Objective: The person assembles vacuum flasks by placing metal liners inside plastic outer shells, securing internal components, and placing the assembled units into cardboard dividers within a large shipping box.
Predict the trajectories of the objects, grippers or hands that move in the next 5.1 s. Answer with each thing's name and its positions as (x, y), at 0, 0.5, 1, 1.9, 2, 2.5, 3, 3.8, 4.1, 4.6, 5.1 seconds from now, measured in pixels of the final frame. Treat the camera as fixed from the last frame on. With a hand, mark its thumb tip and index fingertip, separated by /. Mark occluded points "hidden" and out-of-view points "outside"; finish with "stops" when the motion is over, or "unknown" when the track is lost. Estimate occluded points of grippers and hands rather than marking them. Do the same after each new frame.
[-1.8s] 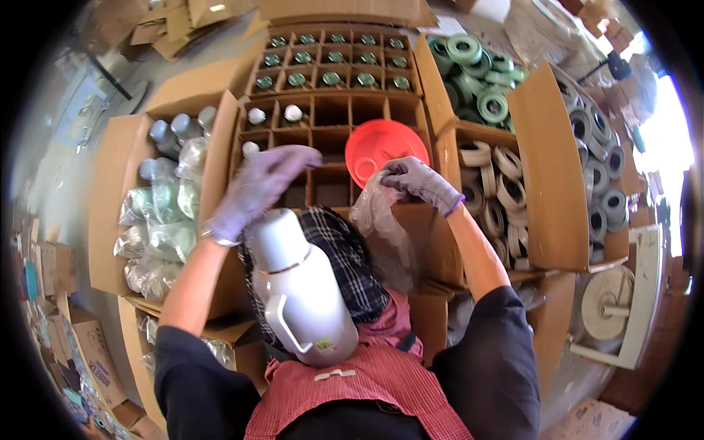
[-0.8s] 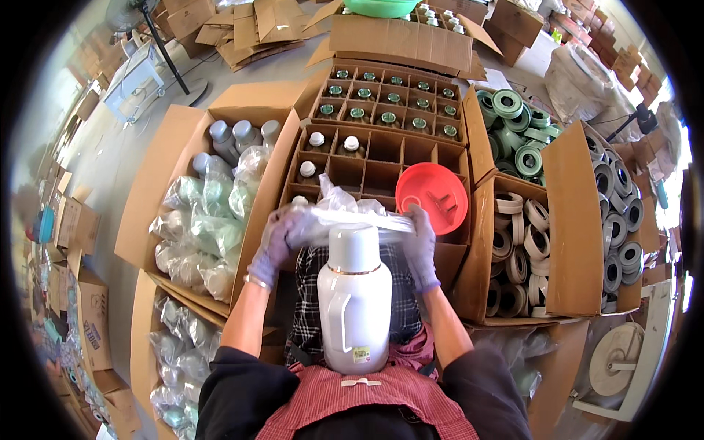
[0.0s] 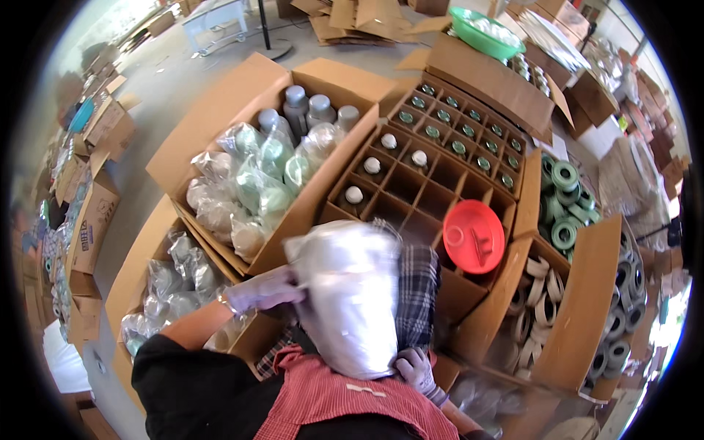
white vacuum flask with handle: (350, 302) (273, 122) (300, 123) stops
clear plastic bag: (347, 288) (269, 113) (302, 119) stops
white flask shell with handle: (276, 131) hidden hidden (374, 144) (428, 167) (387, 297) (387, 297) (387, 297) (379, 302) (320, 298) (338, 249)
grey flask cup lid: (268, 119) hidden hidden (315, 164) (308, 183) (452, 219) (471, 226) stops
silver flask liner: (352, 200) (352, 200) (352, 200) (352, 200) (352, 200) (352, 200) (350, 204) (409, 224) (402, 259) (361, 313) (402, 244)
left hand: (307, 296)/(316, 284) (276, 147)/(279, 144) (286, 125)/(280, 126) (307, 173)/(308, 161) (288, 164)/(318, 180) (438, 214)/(432, 201) (352, 218)/(353, 196) (417, 231)/(427, 183) (384, 278)/(408, 237) (298, 307)/(295, 276) (306, 269)/(300, 248)
right hand: (393, 370)/(395, 363) (334, 136)/(335, 131) (332, 156)/(333, 138) (444, 132)/(420, 125) (484, 157)/(464, 144) (440, 236)/(452, 220) (397, 216)/(406, 199) (432, 241)/(434, 204) (425, 293)/(434, 268) (383, 355)/(393, 284) (402, 270)/(440, 215)

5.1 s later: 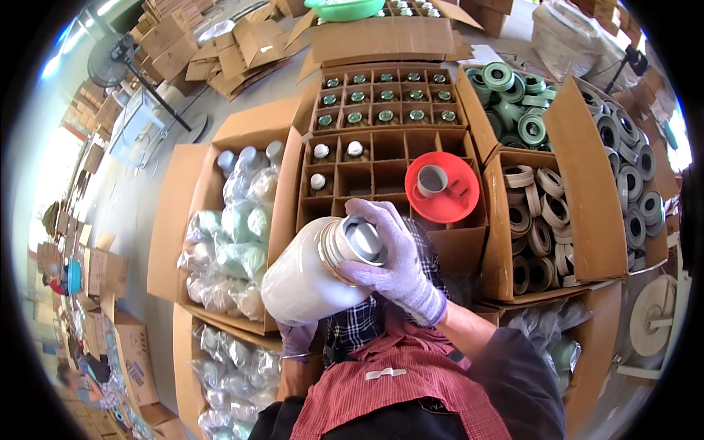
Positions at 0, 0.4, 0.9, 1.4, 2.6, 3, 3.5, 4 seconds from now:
white flask shell with handle: (313, 275) (323, 263) (339, 264) (376, 298) (375, 306) (376, 308) (377, 312) (413, 324)
silver flask liner: (359, 242) (373, 244) hidden hidden (368, 273) hidden hidden hidden
grey flask base ring: hidden hidden hidden hidden (356, 228) (375, 261) (392, 269) (464, 299)
left hand: (304, 303)/(295, 288) (298, 279)/(294, 269) (313, 242)/(307, 221) (377, 259)/(373, 249) (352, 262)/(352, 212) (368, 303)/(379, 258) (371, 248)/(369, 219) (381, 318)/(390, 313)
right hand: (339, 277)/(351, 208) (356, 282)/(369, 214) (404, 322)/(410, 285) (616, 198)/(624, 199) (400, 203)/(399, 213) (387, 239)/(378, 233) (413, 300)/(390, 277) (468, 279)/(471, 282)

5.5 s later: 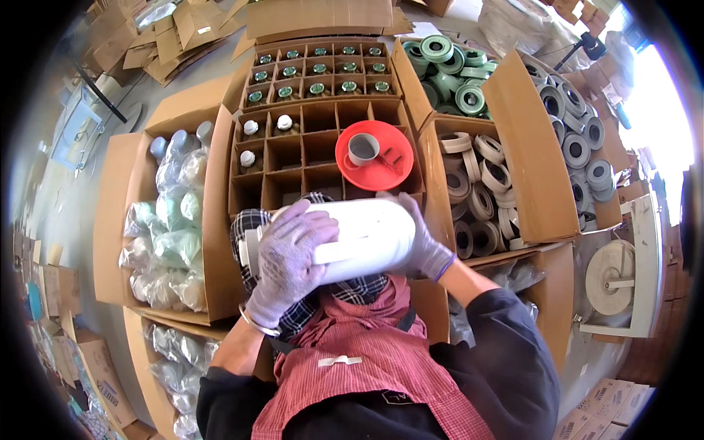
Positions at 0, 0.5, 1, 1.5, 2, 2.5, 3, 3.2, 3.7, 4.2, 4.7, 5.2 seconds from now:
white flask shell with handle: (341, 240) (330, 262) (274, 233) (273, 173) (261, 179) (287, 252) (245, 217) (238, 202) (306, 261) (320, 321) (314, 338) (332, 309)
grey flask cup lid: (363, 148) (363, 148) (358, 151) (367, 198) (352, 246) (359, 320) (327, 253) (332, 243) hidden hidden hidden hidden
grey flask base ring: (405, 233) (338, 207) (236, 183) (201, 155) (191, 133) (239, 197) (175, 199) (163, 181) (294, 199) (349, 310) (335, 339) (368, 278)
left hand: (314, 251)/(327, 234) (289, 283)/(285, 259) (248, 264)/(255, 249) (273, 221)/(271, 240) (242, 226)/(250, 230) (270, 266)/(276, 256) (243, 255)/(247, 270) (238, 242)/(240, 264) (254, 261)/(269, 248) (302, 294)/(316, 279) (292, 313)/(301, 302) (303, 336)/(297, 299)
right hand: (409, 182)/(374, 196) (377, 254)/(346, 213) (354, 167)/(363, 157) (364, 195)/(373, 172) (378, 220)/(342, 217) (352, 260)/(349, 231) (318, 269)/(338, 217) (356, 241)/(345, 205) (382, 214)/(379, 194) (367, 302)/(343, 304) (346, 334)/(336, 326) (359, 281)/(371, 269)

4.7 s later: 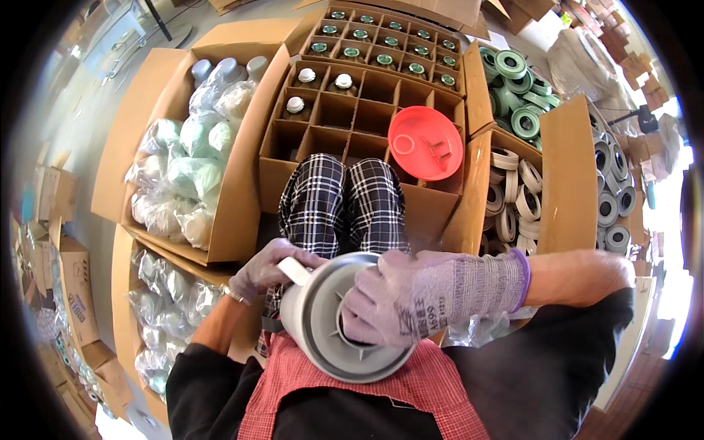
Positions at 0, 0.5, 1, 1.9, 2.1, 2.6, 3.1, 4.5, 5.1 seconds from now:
white flask shell with handle: (330, 311) (351, 285) (357, 258) (325, 246) (325, 246) (325, 246) (333, 264) (325, 250) (139, 124)
grey flask cup lid: hidden hidden (266, 186) (318, 175) (318, 175) (318, 175) hidden hidden hidden
grey flask base ring: (359, 319) (398, 263) (421, 287) hidden hidden hidden hidden hidden hidden
clear plastic bag: hidden hidden hidden (433, 138) (397, 114) (315, 143) (323, 176) (328, 232) (135, 120)
left hand: (310, 278)/(321, 269) (312, 305)/(316, 265) (339, 289)/(369, 257) (415, 111)/(423, 115) (401, 106)/(398, 85) (289, 148)/(278, 146) (373, 246)/(391, 226) (283, 256)/(281, 240) (152, 146)/(152, 144)
right hand: (371, 316)/(365, 305) (389, 263)/(401, 255) (458, 203)/(454, 211) (410, 184)/(414, 168) (420, 134)/(408, 126) (374, 167)/(371, 167) (367, 189)/(361, 183) (379, 309)/(383, 305) (235, 171)/(222, 152)

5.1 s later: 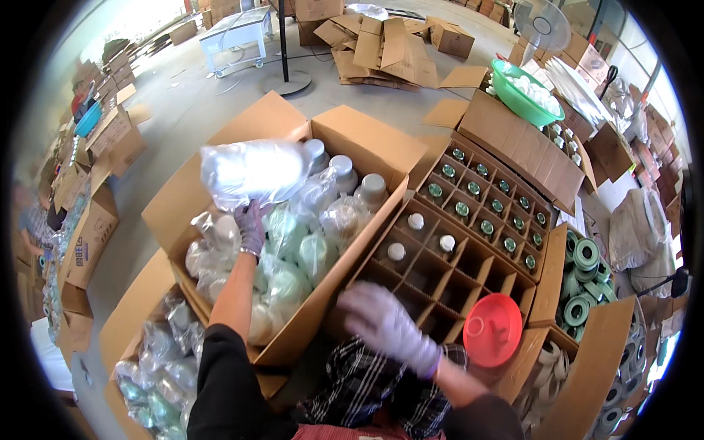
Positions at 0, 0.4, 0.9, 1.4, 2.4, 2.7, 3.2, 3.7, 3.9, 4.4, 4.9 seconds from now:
white flask shell with handle: (253, 174) (293, 182) hidden hidden (299, 180) stops
clear plastic bag: (253, 174) (292, 174) hidden hidden (300, 175) stops
white flask shell with handle: (315, 163) (315, 163) (278, 157) (336, 125) (399, 384) (391, 401) (388, 400) (388, 400) (352, 396) (347, 399) (381, 387)
grey flask cup lid: (313, 150) (313, 150) (287, 145) (318, 163) (498, 360) (484, 339) stops
silver flask liner: (395, 255) (395, 255) (395, 255) (395, 255) (395, 255) (395, 255) (403, 257) (449, 353) (355, 366) (404, 418) (442, 403)
left hand: (254, 202)/(255, 200) (294, 207)/(288, 209) (298, 162)/(302, 165) (326, 169)/(324, 157) (416, 387)/(417, 374) (399, 353)/(393, 381) (366, 248)/(362, 258) (454, 338)/(460, 296) (338, 374)/(350, 337) (359, 382)/(374, 368) (348, 370)/(356, 359)
right hand: (350, 324)/(346, 300) (364, 342)/(364, 323) (345, 343)/(343, 322) (400, 299)/(409, 269) (483, 369)/(519, 346) (426, 296)/(437, 278) (399, 278)/(406, 250) (457, 398)/(474, 373) outside/(407, 435) outside/(436, 413) outside/(487, 406)

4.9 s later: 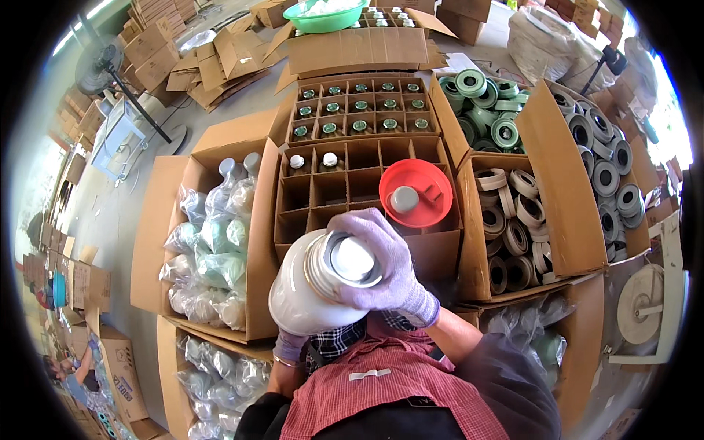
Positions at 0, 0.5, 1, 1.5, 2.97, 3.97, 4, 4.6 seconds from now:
white flask shell with handle: (316, 286) (316, 266) (351, 299) (376, 283) (353, 301) (387, 311) (385, 292) (385, 305)
grey flask base ring: hidden hidden (602, 216) (593, 153) (351, 255) (441, 297) (451, 286) (438, 282)
left hand: (302, 297)/(308, 286) (273, 242)/(275, 232) (341, 257)/(318, 260) (389, 201)/(383, 170) (348, 285)/(346, 254) (360, 304)/(367, 293) (361, 299)/(369, 287) (345, 282)/(355, 282)
right hand: (337, 292)/(336, 225) (370, 329)/(380, 283) (596, 221)/(602, 221) (587, 167)/(586, 175) (368, 238)/(353, 237) (451, 260)/(419, 259) (453, 247)/(417, 259) (443, 273)/(422, 236)

